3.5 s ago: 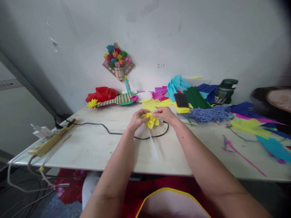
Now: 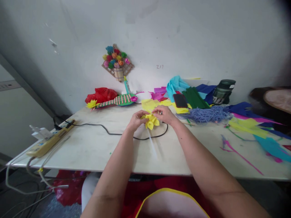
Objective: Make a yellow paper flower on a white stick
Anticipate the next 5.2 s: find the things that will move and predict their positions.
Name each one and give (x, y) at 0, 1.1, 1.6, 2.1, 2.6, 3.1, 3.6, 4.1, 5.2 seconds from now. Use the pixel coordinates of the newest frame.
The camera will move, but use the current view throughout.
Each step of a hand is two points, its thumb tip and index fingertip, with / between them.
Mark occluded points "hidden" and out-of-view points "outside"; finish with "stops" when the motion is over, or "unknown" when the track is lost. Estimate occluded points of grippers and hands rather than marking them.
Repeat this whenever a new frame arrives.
yellow paper flower: (151, 121) (150, 120) (150, 120) (150, 120) (150, 120) (150, 120) (148, 116) (152, 117) (153, 114)
left hand: (149, 120)/(148, 115) (149, 119)/(148, 114) (149, 120)/(147, 114) (150, 119)/(148, 114) (150, 119)/(148, 115) (149, 119)/(147, 115) (144, 116)/(143, 112) (149, 118)/(148, 112) (143, 111)/(147, 112)
right hand: (154, 114)/(152, 114) (154, 115)/(152, 114) (154, 115)/(152, 114) (155, 115)/(151, 114) (155, 114)/(151, 115) (155, 114)/(151, 114) (168, 110)/(165, 109) (155, 109)/(155, 112) (160, 103)/(158, 108)

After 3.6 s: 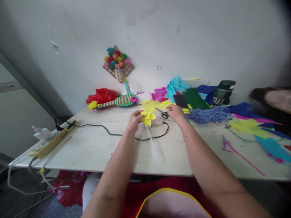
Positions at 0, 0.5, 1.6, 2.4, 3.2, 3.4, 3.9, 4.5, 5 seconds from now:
yellow paper flower: (148, 117) (152, 118) (153, 115) (152, 108) (150, 123) (150, 125) (150, 123) (150, 121) (150, 121)
left hand: (145, 117)/(144, 112) (150, 118)/(148, 113) (144, 112)/(147, 112) (142, 111)/(143, 109) (146, 115)/(146, 118) (147, 117)/(146, 120) (148, 117)/(146, 120) (146, 115)/(144, 118) (146, 116)/(144, 118)
right hand: (169, 111)/(166, 109) (156, 109)/(156, 113) (161, 104)/(158, 109) (158, 110)/(160, 112) (155, 118)/(158, 120) (155, 118)/(159, 120) (155, 116)/(158, 118) (155, 116)/(153, 115) (156, 117)/(153, 117)

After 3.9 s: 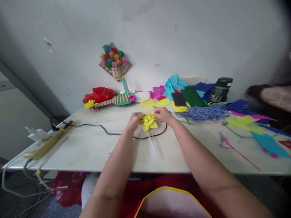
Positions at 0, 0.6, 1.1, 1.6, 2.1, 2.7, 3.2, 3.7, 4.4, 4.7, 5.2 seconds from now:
left hand: (146, 116)/(144, 118) (144, 114)/(142, 116) (144, 114)/(142, 116) (145, 115)/(143, 116) (145, 115)/(143, 110) (146, 115)/(145, 114) (146, 114)/(145, 115) (146, 115)/(146, 115) (146, 114)/(146, 115) (146, 114)/(145, 115) (146, 113)/(143, 115)

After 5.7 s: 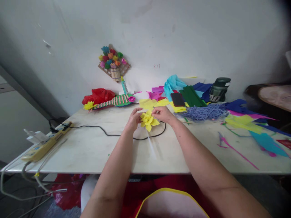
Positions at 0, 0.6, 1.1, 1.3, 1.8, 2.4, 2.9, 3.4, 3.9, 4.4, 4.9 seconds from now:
left hand: (143, 113)/(142, 110) (143, 114)/(143, 115) (143, 113)/(142, 113) (144, 113)/(142, 113) (145, 114)/(142, 114) (145, 117)/(144, 114) (145, 116)/(147, 116) (149, 116)/(147, 117) (149, 114)/(148, 114) (151, 112)/(149, 114) (150, 115)/(149, 111)
right hand: (154, 115)/(152, 116) (151, 114)/(150, 114) (152, 111)/(152, 113) (152, 111)/(153, 114) (153, 112)/(154, 115) (153, 113)/(153, 115) (152, 114)/(152, 116) (152, 115)/(151, 117) (153, 112)/(152, 114) (155, 111)/(154, 113) (155, 112)/(155, 111)

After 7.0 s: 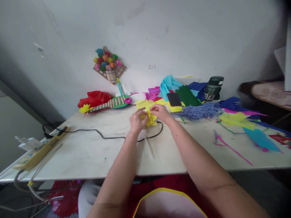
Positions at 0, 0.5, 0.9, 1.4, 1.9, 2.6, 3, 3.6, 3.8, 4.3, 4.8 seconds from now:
left hand: (146, 116)/(147, 115) (147, 117)/(148, 115) (147, 116)/(149, 115) (147, 116)/(148, 115) (148, 116)/(149, 115) (151, 119)/(146, 107) (149, 119)/(147, 110) (149, 120)/(148, 112) (149, 120)/(148, 113) (148, 119)/(147, 115) (148, 118)/(146, 110)

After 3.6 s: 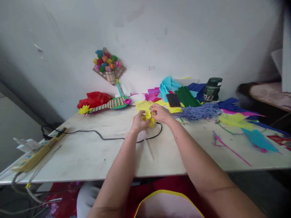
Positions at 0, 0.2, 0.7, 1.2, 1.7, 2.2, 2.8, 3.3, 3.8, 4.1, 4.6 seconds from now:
yellow paper flower: (149, 118) (149, 119) (148, 118) (147, 118) (150, 123) stops

